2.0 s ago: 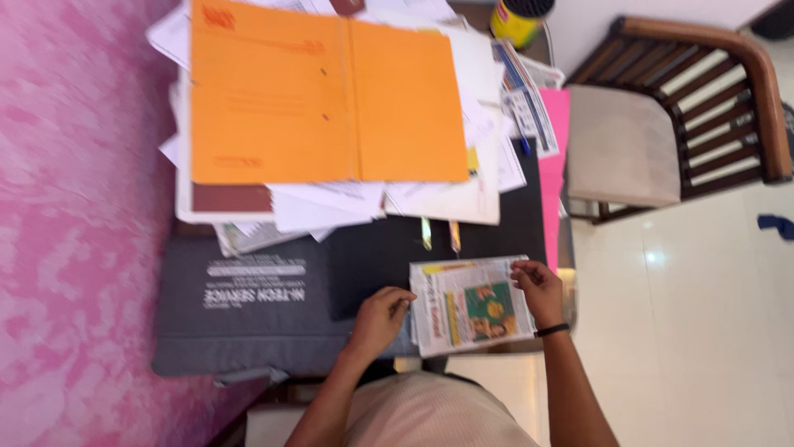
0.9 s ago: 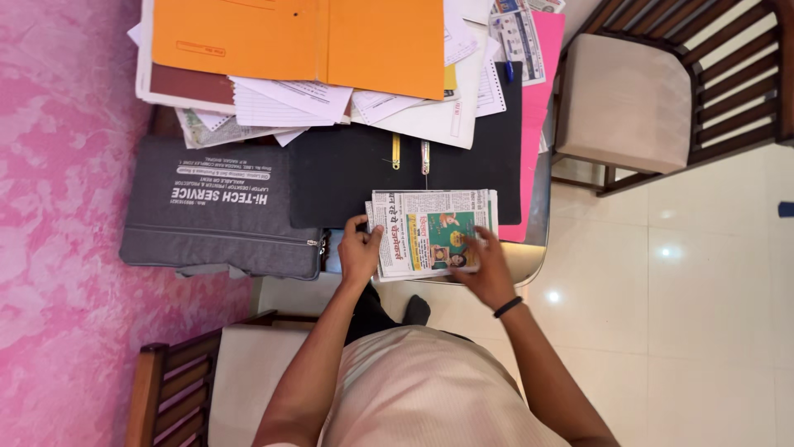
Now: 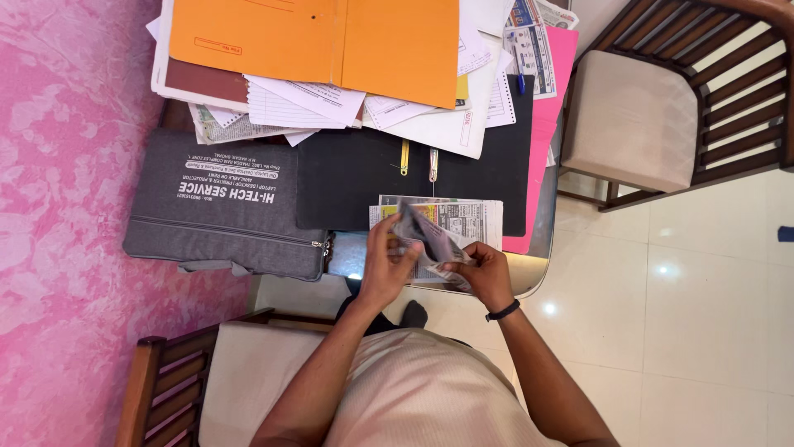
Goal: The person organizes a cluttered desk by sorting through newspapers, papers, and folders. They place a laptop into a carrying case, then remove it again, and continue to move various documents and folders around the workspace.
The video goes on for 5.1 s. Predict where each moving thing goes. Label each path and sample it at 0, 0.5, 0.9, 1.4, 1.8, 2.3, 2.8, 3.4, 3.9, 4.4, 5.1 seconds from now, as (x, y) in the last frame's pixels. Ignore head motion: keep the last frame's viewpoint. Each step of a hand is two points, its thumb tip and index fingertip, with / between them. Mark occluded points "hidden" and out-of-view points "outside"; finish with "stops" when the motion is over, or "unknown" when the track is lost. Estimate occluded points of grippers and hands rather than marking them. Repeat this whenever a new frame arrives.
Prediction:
newspaper sheet with green and maroon ads: (429, 240) (439, 239) (439, 240) (433, 224) (440, 188) (284, 31) (239, 62) (258, 87) stops
newspaper sheet with yellow and blue ads: (469, 223) (469, 223) (469, 223) (469, 223) (469, 223) (469, 223) (469, 223) (420, 266) (430, 249) (439, 244) (465, 252)
left hand: (418, 247)/(399, 217) (374, 227)/(364, 205) (390, 217)/(373, 204) (416, 250)/(404, 223) (424, 212)/(421, 193) (277, 108)/(256, 87) (234, 163)/(218, 132) (369, 272)/(356, 243) (372, 238)/(375, 236) (376, 248)/(375, 237) (418, 251)/(414, 222)
right hand: (448, 265)/(457, 261) (514, 215)/(525, 201) (406, 276)/(417, 241) (443, 248)/(439, 239) (453, 271)/(457, 268) (399, 192)/(390, 181) (377, 170)/(367, 136) (399, 308)/(388, 264) (432, 255)/(437, 260) (498, 215)/(515, 208) (443, 272)/(452, 271)

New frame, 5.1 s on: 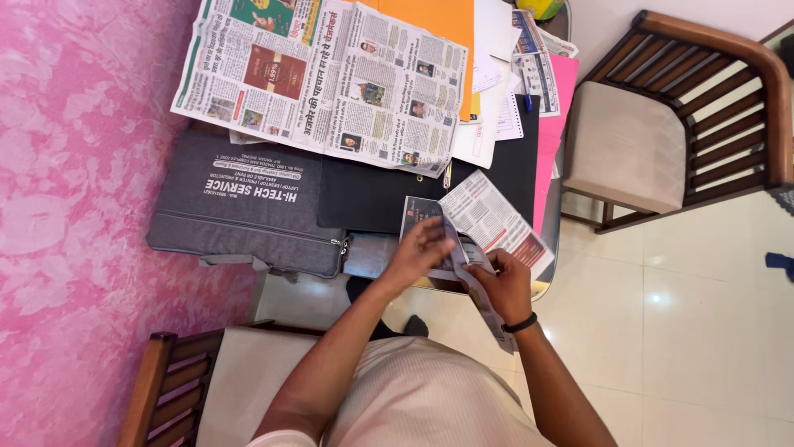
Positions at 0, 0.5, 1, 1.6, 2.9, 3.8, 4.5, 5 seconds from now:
newspaper sheet with yellow and blue ads: (490, 248) (474, 275) (469, 266) (475, 272) outside outside (354, 20) (354, 20)
newspaper sheet with gray and peach ads: (422, 215) (422, 215) (422, 215) (422, 215) (422, 215) (422, 215) (422, 215) (477, 258)
left hand: (448, 243)/(441, 218) (465, 254)/(450, 226) (425, 235)/(427, 228) (492, 300)/(479, 246) outside (299, 11)/(301, 5) (388, 210)/(391, 201) (410, 253)/(406, 236)
right hand: (469, 267)/(478, 266) (462, 277)/(457, 266) (522, 265)/(522, 253) (499, 261)/(503, 249) (462, 100)/(440, 75) (448, 75)/(446, 50) (444, 214)/(448, 203) (492, 284)/(500, 271)

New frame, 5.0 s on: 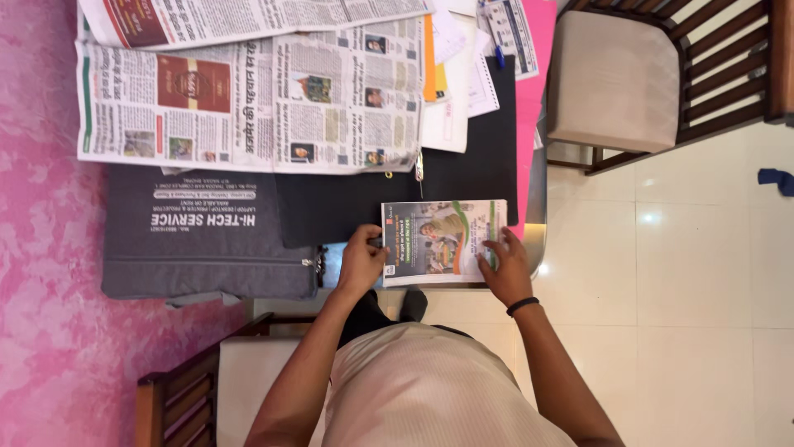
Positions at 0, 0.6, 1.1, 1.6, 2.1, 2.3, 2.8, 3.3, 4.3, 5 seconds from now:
newspaper sheet with gray and peach ads: (444, 242) (466, 284) (479, 288) (471, 256) (465, 276) (443, 275) (472, 276) (547, 228) (634, 75) outside
left hand: (387, 248)/(379, 230) (435, 246)/(422, 235) (391, 236)/(387, 218) (415, 278)/(413, 266) (463, 297)/(455, 265) (472, 297)/(472, 281) (427, 255)/(422, 246) (532, 237)/(523, 218) (538, 140)/(529, 124) (288, 94)/(274, 101)
right hand: (480, 259)/(486, 243) (462, 321)/(464, 261) (529, 243)/(519, 238) (526, 221)/(521, 218) (463, 287)/(465, 259) (470, 270)/(468, 266) (524, 248)/(517, 242) (556, 235)/(565, 211) (608, 138)/(628, 122) (542, 31)/(532, 13)

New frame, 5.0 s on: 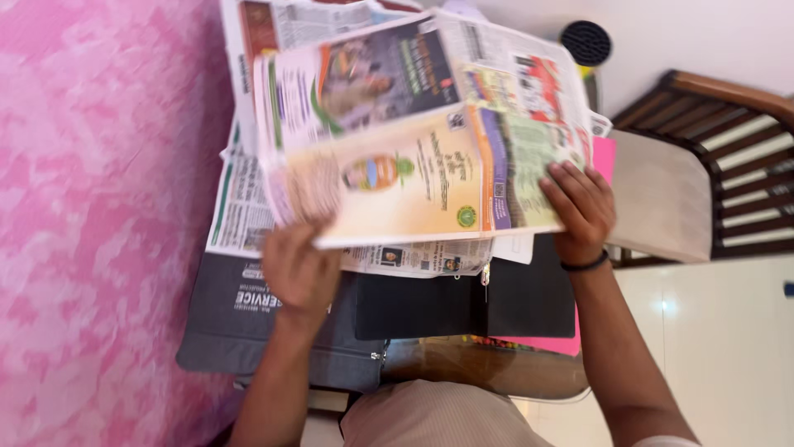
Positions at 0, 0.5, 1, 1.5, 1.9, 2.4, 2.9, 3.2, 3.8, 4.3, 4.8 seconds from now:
newspaper sheet with gray and peach ads: (422, 130) (372, 183) stops
gray laptop bag: (279, 317) (279, 317) (279, 317) (279, 317) (279, 317) (131, 379) (130, 383) (127, 376) (107, 363) (84, 362) (70, 382)
left hand: (340, 232)/(329, 240) (421, 303)/(417, 301) (421, 330)/(416, 321) (312, 387)/(309, 382) (317, 387)/(317, 383) (309, 377)/(310, 375) (285, 391)/(281, 386) (234, 376)/(232, 372) (138, 340)/(138, 338) (119, 344)/(116, 340) (141, 352)/(137, 352)
right hand: (554, 194)/(545, 180) (475, 142)/(462, 129) (436, 239)/(431, 228) (337, 360)/(334, 346) (317, 356)/(321, 354) (318, 397)/(312, 391) (306, 375)/(295, 361) (307, 376)/(297, 360) (260, 384)/(262, 369) (226, 383)/(211, 359) (231, 361)/(227, 345)

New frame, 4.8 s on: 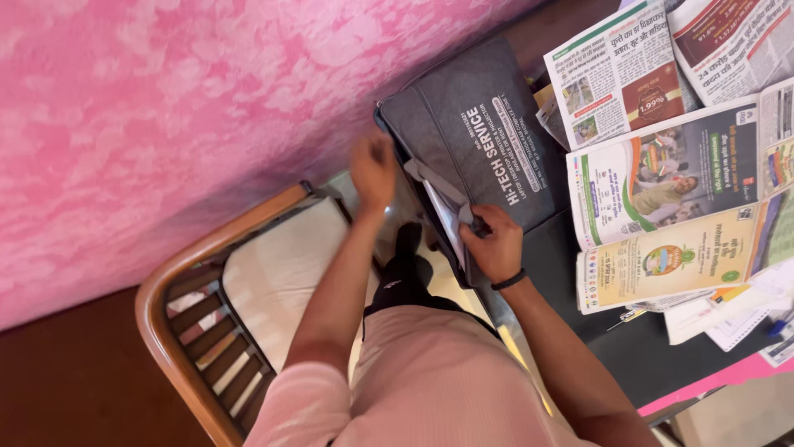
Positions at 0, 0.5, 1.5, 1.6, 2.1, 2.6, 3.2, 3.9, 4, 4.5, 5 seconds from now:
gray laptop bag: (471, 155) (474, 164) (468, 168) (471, 169) (469, 180) (476, 178) stops
white Sony VAIO laptop: (444, 217) (441, 202) (397, 223) (391, 232) (320, 319) (479, 268) (563, 281) (521, 263) (527, 256) (697, 191) (693, 142)
left hand: (386, 138)/(379, 134) (445, 213)/(435, 205) (414, 237)/(404, 224) (398, 248)/(392, 235) (316, 368)/(304, 339) (416, 286)/(407, 257) (580, 362)/(553, 275) (368, 245)/(386, 217) (381, 241)/(400, 207) (649, 55)/(656, 31) (660, 20)/outside
right hand: (462, 223)/(471, 208) (449, 228)/(457, 197) (433, 226)/(448, 182) (434, 225)/(450, 182) (429, 237)/(441, 201) (556, 277)/(521, 260) (597, 304)/(579, 284) (681, 304)/(653, 281) (684, 305)/(658, 283) outside (767, 226)/(756, 224)

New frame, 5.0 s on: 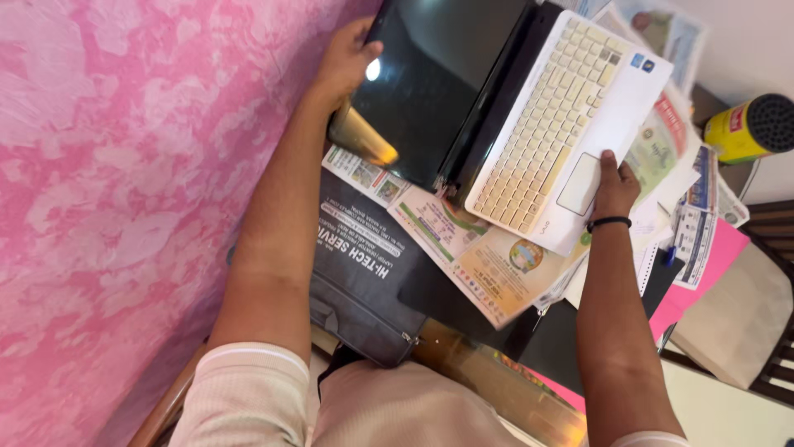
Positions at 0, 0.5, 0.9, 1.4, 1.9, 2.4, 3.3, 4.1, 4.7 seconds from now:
white Sony VAIO laptop: (502, 112) (505, 105) (515, 145) stops
pen with blue cap: (670, 253) (670, 253) (670, 253) (670, 253) (670, 253) (670, 253) (670, 253) (698, 261) (769, 224)
left hand: (382, 45)/(385, 22) (348, 70)/(341, 53) (335, 284)/(333, 274) (372, 331)/(351, 305) (454, 417)/(450, 395) outside outside/(766, 429) (743, 284)/(735, 275) outside
right hand: (608, 151)/(605, 152) (603, 153)/(629, 140) (432, 317)/(428, 312) (402, 358)/(396, 337) (506, 431)/(500, 420) outside outside (778, 267)/(763, 260) outside

